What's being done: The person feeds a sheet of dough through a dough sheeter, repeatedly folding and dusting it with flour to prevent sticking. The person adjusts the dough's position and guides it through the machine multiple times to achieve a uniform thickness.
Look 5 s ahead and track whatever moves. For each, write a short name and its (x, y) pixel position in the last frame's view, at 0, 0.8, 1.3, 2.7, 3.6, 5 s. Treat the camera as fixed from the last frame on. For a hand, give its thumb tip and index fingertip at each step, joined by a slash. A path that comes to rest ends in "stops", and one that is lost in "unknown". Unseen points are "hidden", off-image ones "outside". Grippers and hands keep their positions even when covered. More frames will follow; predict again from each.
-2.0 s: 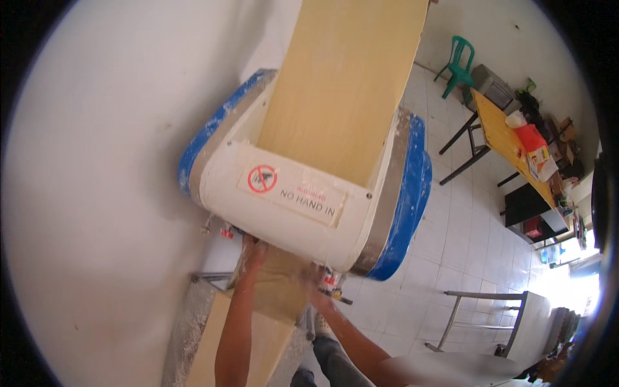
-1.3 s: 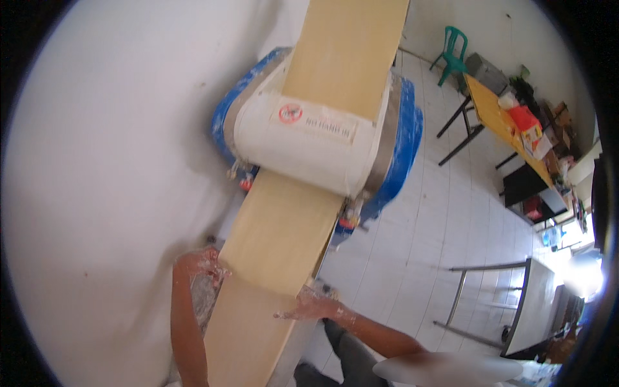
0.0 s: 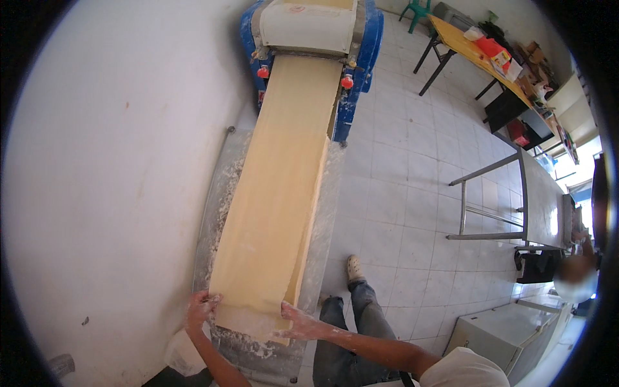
long yellow dough sheet: (279, 198) (277, 209) (276, 211) (269, 200) (270, 216) (270, 237)
left hand: (219, 298)/(219, 296) (224, 298)/(221, 296) (230, 300)/(226, 299) (218, 240)/(220, 243) (230, 292)/(227, 290) (227, 313)/(219, 311)
right hand: (272, 332)/(273, 303) (284, 333)/(280, 305) (289, 334)/(282, 308) (304, 264)/(296, 238) (293, 338)/(287, 313) (294, 349)/(286, 326)

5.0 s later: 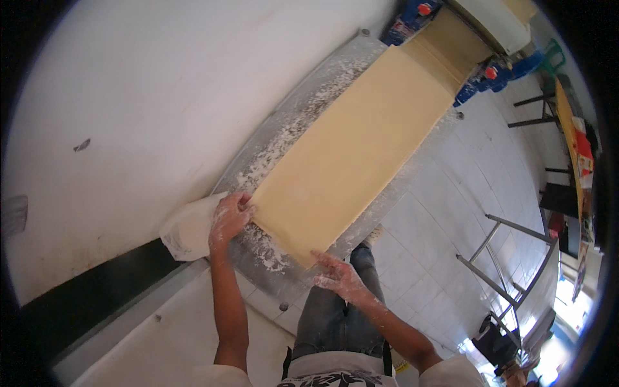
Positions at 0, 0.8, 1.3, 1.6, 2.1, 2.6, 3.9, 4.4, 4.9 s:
long yellow dough sheet: (353, 150) (348, 152) (342, 153) (342, 151) (359, 143) (363, 137) (345, 153) (384, 110) (417, 87)
left hand: (258, 204)/(248, 198) (260, 205)/(252, 201) (325, 218)/(315, 189) (342, 243)/(324, 207) (326, 226)/(305, 199) (291, 212)/(263, 201) (255, 247)/(234, 233) (373, 151)/(343, 131) (439, 53)/(433, 44)
right hand: (313, 278)/(314, 247) (312, 283)/(311, 256) (315, 277)/(315, 258) (206, 242)/(193, 231) (246, 207)/(247, 197) (365, 124)/(369, 91) (259, 252)/(246, 230) (449, 80)/(467, 68) (447, 85)/(445, 86)

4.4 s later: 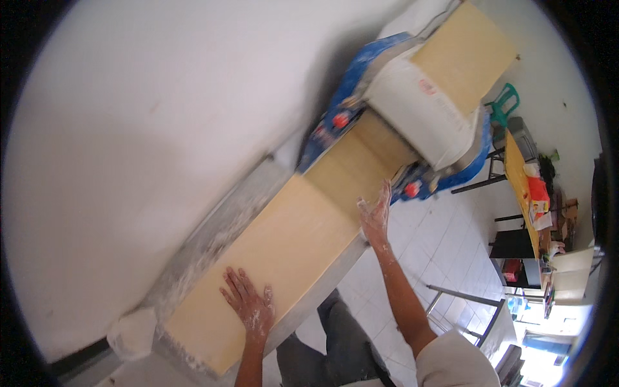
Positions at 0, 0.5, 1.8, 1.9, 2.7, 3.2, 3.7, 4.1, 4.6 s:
long yellow dough sheet: (280, 247) (324, 211) (285, 234) (282, 236) (272, 258) (265, 263) (265, 264) (261, 275) (247, 287)
left hand: (269, 286)/(241, 269) (357, 163)/(352, 150) (193, 283)/(194, 278) (190, 288)/(193, 283) (180, 311)/(176, 305) (177, 313)/(174, 308) (176, 308)/(173, 307) (178, 316)/(173, 313) (177, 319)/(172, 312)
right hand: (362, 198)/(385, 180) (365, 195)/(366, 190) (225, 332)/(230, 308) (220, 333)/(227, 311) (215, 360)/(226, 339) (221, 366)/(225, 349) (220, 361)/(223, 342) (228, 369)/(227, 354) (230, 376)/(228, 358)

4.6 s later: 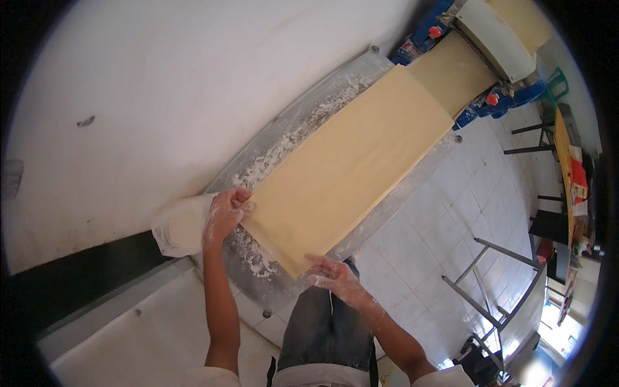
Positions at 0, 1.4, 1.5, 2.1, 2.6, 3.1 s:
long yellow dough sheet: (348, 164) (337, 169) (335, 171) (340, 170) (348, 159) (348, 166)
left hand: (250, 207)/(244, 200) (311, 236)/(286, 211) (312, 236)/(285, 210) (304, 228)/(281, 209) (306, 228)/(282, 209) (228, 235)/(218, 229)
right hand: (309, 279)/(306, 258) (196, 232)/(192, 224) (190, 230)/(188, 224) (355, 132)/(367, 107) (397, 94)/(412, 71) (256, 256)/(234, 236)

